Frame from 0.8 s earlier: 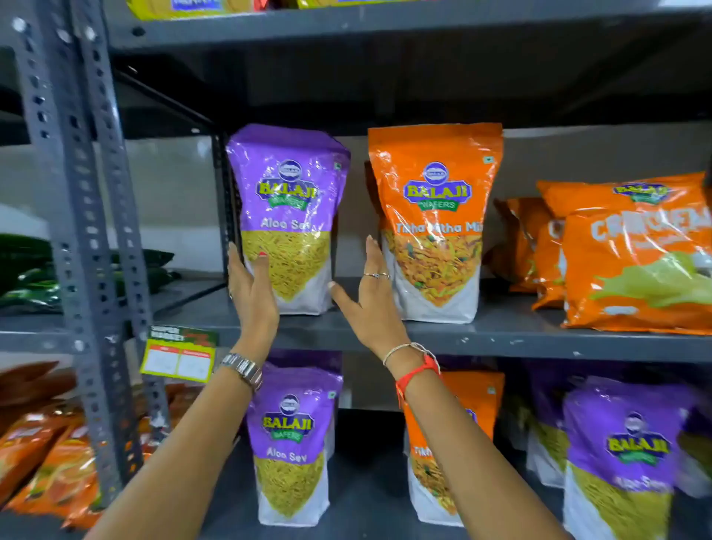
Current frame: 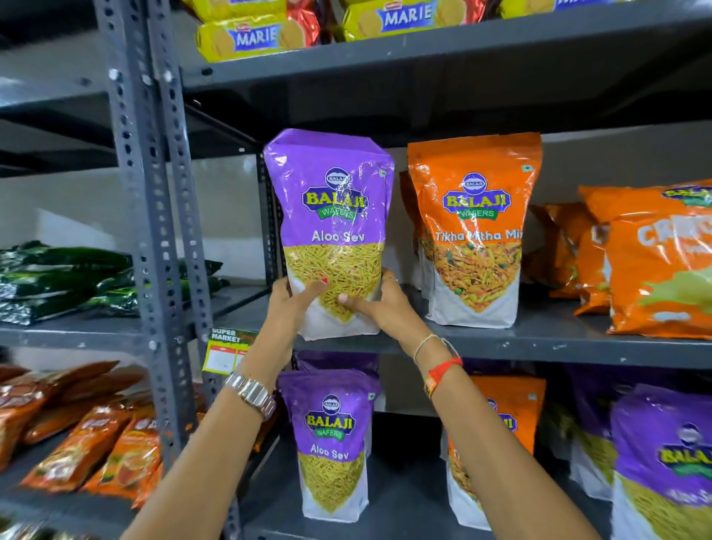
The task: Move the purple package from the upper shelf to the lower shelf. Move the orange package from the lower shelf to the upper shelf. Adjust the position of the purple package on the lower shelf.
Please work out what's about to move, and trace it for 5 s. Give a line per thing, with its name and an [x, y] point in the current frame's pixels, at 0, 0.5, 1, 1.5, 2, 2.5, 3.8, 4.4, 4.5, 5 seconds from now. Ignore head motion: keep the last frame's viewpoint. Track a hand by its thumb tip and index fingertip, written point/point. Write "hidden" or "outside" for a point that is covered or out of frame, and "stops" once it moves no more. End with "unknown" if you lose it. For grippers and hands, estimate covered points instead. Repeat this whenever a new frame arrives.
purple Balaji Aloo Sev package: [333, 234] [323, 339] [363, 462] [389, 446] stops
orange Balaji Tikha Mitha Mix package: [492, 448] [492, 448] [492, 448] [492, 448] [490, 435] [488, 437] [374, 240] [325, 231] [324, 235] [328, 288]
left hand: [328, 281]/[310, 278] [339, 444]/[321, 403] outside/[356, 527] [397, 514]/[363, 491] [460, 505]/[449, 475] [469, 469]/[451, 450] [343, 258]/[347, 263] [304, 241]/[303, 249] [304, 245]/[301, 252] [303, 297]/[283, 285]
right hand: [338, 296]/[364, 271] [365, 439]/[373, 383] outside/[398, 493] [413, 520]/[421, 469] [499, 495]/[528, 478] [495, 502]/[514, 467] [385, 309]/[407, 281] [329, 267]/[354, 253] [329, 270]/[351, 258] [381, 315]/[391, 298]

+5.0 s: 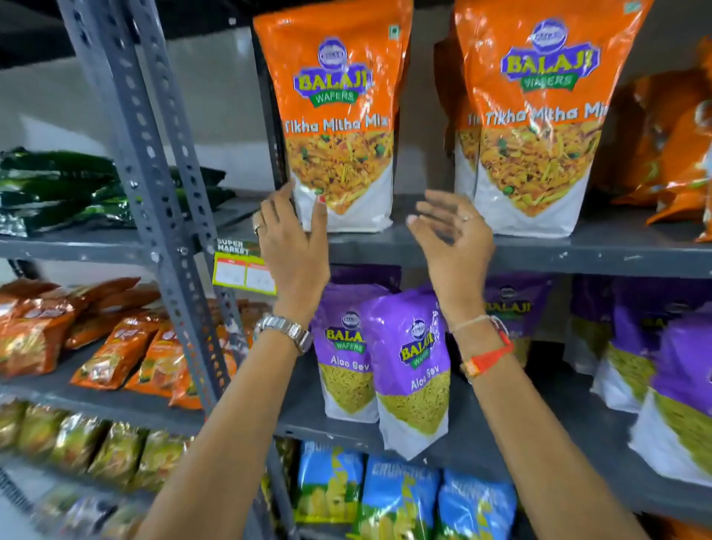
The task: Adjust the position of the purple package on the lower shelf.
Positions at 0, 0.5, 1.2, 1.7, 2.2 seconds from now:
purple Balaji Aloo Sev package: [411, 371] [411, 371] [470, 351] [517, 360] [513, 357]
left hand: [317, 199]/[292, 186] [373, 407]/[363, 393] [440, 382]/[438, 370] [485, 384]/[480, 378] [492, 400]/[473, 379]
right hand: [411, 220]/[424, 198] [441, 385]/[458, 376] [478, 380]/[486, 377] [521, 398]/[535, 393] [522, 429]/[543, 409]

